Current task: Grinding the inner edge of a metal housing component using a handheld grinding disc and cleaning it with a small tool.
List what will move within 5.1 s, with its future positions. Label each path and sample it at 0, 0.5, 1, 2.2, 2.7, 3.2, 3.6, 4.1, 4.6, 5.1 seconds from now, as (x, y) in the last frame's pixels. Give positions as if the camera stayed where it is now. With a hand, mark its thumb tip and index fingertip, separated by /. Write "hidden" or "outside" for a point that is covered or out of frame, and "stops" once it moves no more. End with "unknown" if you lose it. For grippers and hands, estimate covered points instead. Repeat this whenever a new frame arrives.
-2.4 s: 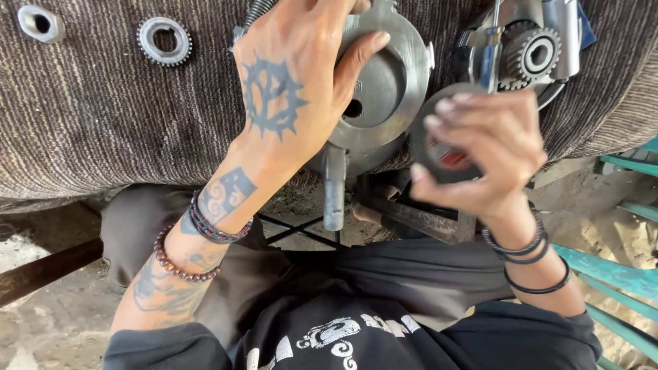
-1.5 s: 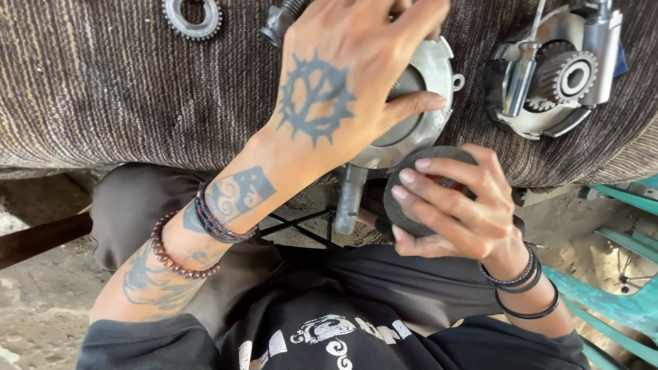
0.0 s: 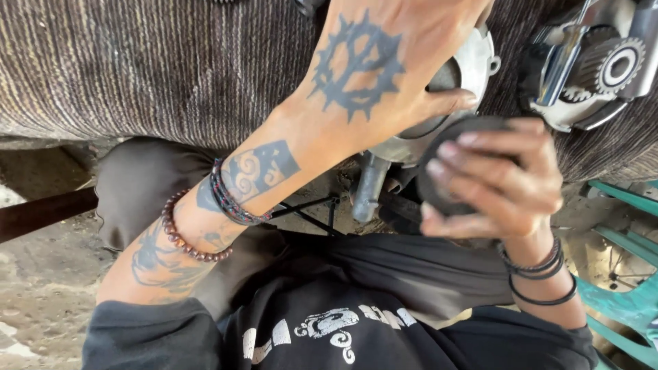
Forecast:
dark grinding disc with red label: (473, 170) (461, 180) (434, 194) (451, 189) (541, 202) (533, 215) (509, 214) (488, 199) (492, 204) (466, 181)
left hand: (469, 100)/outside (468, 106)/(477, 11) (467, 107)/(460, 26) (471, 104)/(464, 31) (486, 64)/(445, 25) (449, 5)/(398, 2) (483, 7)/(394, 17) outside (515, 129)/(465, 33) (487, 107)/(453, 26)
right hand: (411, 218)/(424, 181) (401, 222)/(411, 191) (397, 218)/(405, 191) (411, 214)/(419, 187) (489, 240)/(513, 199) (479, 227)/(504, 206) (458, 226)/(482, 208) (439, 213)/(461, 194) (435, 221)/(465, 189) (418, 204)/(434, 170)

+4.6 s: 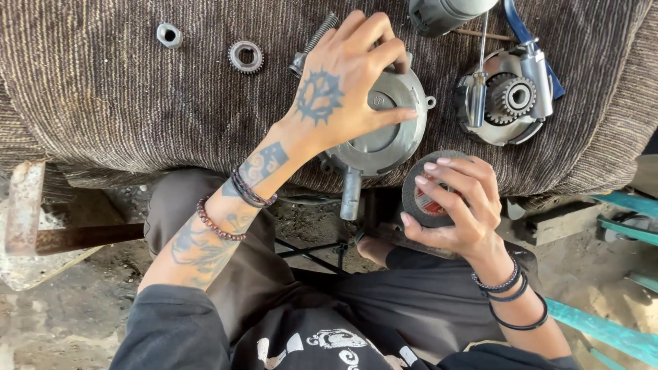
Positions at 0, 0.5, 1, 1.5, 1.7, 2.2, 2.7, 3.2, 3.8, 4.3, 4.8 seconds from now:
dark grinding disc with red label: (442, 191) (418, 173) (403, 186) (402, 184) (400, 186) (398, 196) (418, 175) (430, 160) (419, 172) (431, 165) (413, 175)
right hand: (403, 211)/(420, 182) (386, 196)/(394, 168) (380, 203)/(385, 174) (375, 203)/(383, 173) (373, 207)/(380, 177) (377, 209)/(382, 185) (388, 198)/(397, 170) (383, 205)/(393, 178) (383, 200)/(395, 169) (384, 203)/(392, 174) (377, 212)/(380, 184)

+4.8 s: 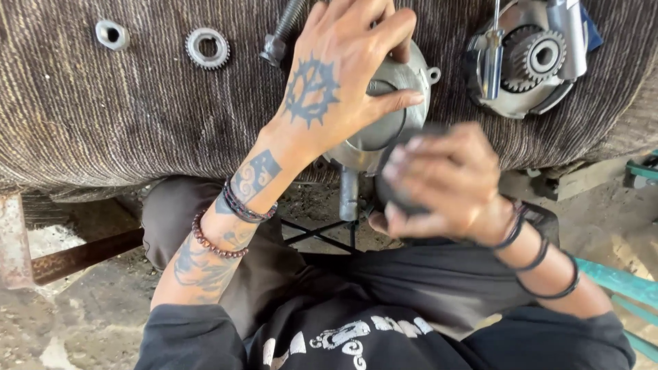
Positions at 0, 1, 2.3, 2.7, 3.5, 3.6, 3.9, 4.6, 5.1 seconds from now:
dark grinding disc with red label: (421, 171) (415, 185) (422, 182) (423, 177) (417, 180) (439, 153) (520, 185) (500, 226) (512, 245)
left hand: (432, 115)/(390, 62) (437, 118)/(391, 61) (441, 110)/(389, 61) (442, 111)/(389, 64) (446, 110)/(390, 63) (444, 107)/(388, 59) (433, 105)/(391, 61) (410, 28)/(390, 31) (403, 48)/(393, 46)
right hand: (383, 214)/(384, 183) (391, 206)/(393, 180) (390, 212)/(393, 186) (390, 208)/(391, 180) (383, 208)/(389, 180) (399, 184)/(406, 154) (482, 221)/(506, 177) (453, 241)/(476, 219) (467, 257)/(490, 235)

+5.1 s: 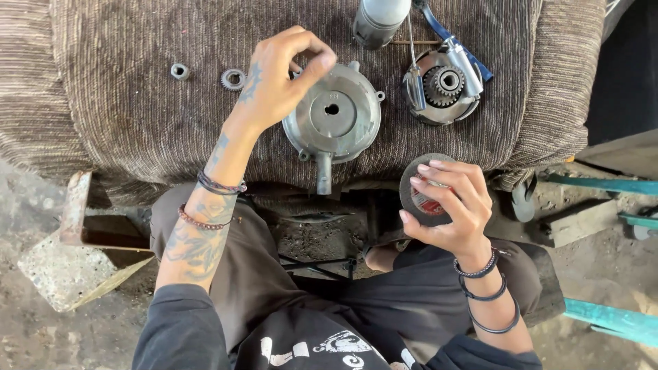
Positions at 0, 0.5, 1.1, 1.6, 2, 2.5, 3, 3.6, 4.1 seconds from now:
dark grinding disc with red label: (432, 190) (437, 214) (491, 281) (495, 239) (441, 178) (403, 139) (383, 142) (379, 112) (361, 128)
left hand: (331, 52)/(335, 62) (195, 38)/(296, 28) outside (393, 296)/(412, 297) (344, 190)/(352, 191) (497, 109)/(464, 115) (383, 114)/(383, 84) (350, 90)/(338, 57) (348, 76)/(340, 63)
right hand: (403, 204)/(416, 184) (416, 222)/(426, 206) (443, 291)/(468, 261) (455, 247)/(474, 220) (408, 198)/(420, 174) (374, 163)/(386, 142) (361, 167)/(362, 140) (357, 139)/(357, 116) (342, 157)/(339, 135)

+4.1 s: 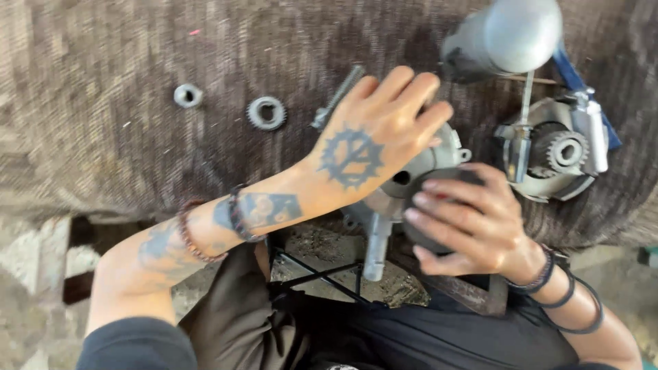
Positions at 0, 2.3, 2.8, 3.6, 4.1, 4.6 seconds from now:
dark grinding disc with red label: (446, 211) (479, 199) (480, 201) (452, 223) (451, 230) (467, 206)
right hand: (411, 244)/(411, 213) (442, 208)/(459, 193) (429, 232)/(436, 212) (423, 237)/(426, 221) (416, 248)/(426, 227) (420, 236)/(424, 219)

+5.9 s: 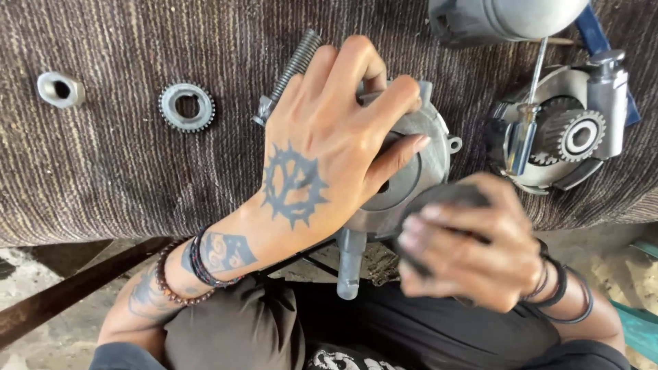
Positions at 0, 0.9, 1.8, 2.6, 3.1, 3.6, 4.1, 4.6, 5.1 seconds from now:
dark grinding disc with red label: (443, 230) (447, 229) (448, 229) (451, 230) (439, 242) (445, 228) (460, 209) (465, 210) (469, 208)
right hand: (399, 263)/(410, 238) (405, 263)/(410, 237) (405, 260)/(411, 235) (417, 248)/(422, 226) (405, 263)/(409, 240) (405, 260)/(410, 234) (406, 250)/(412, 227) (403, 247)/(411, 223) (409, 237)/(422, 216)

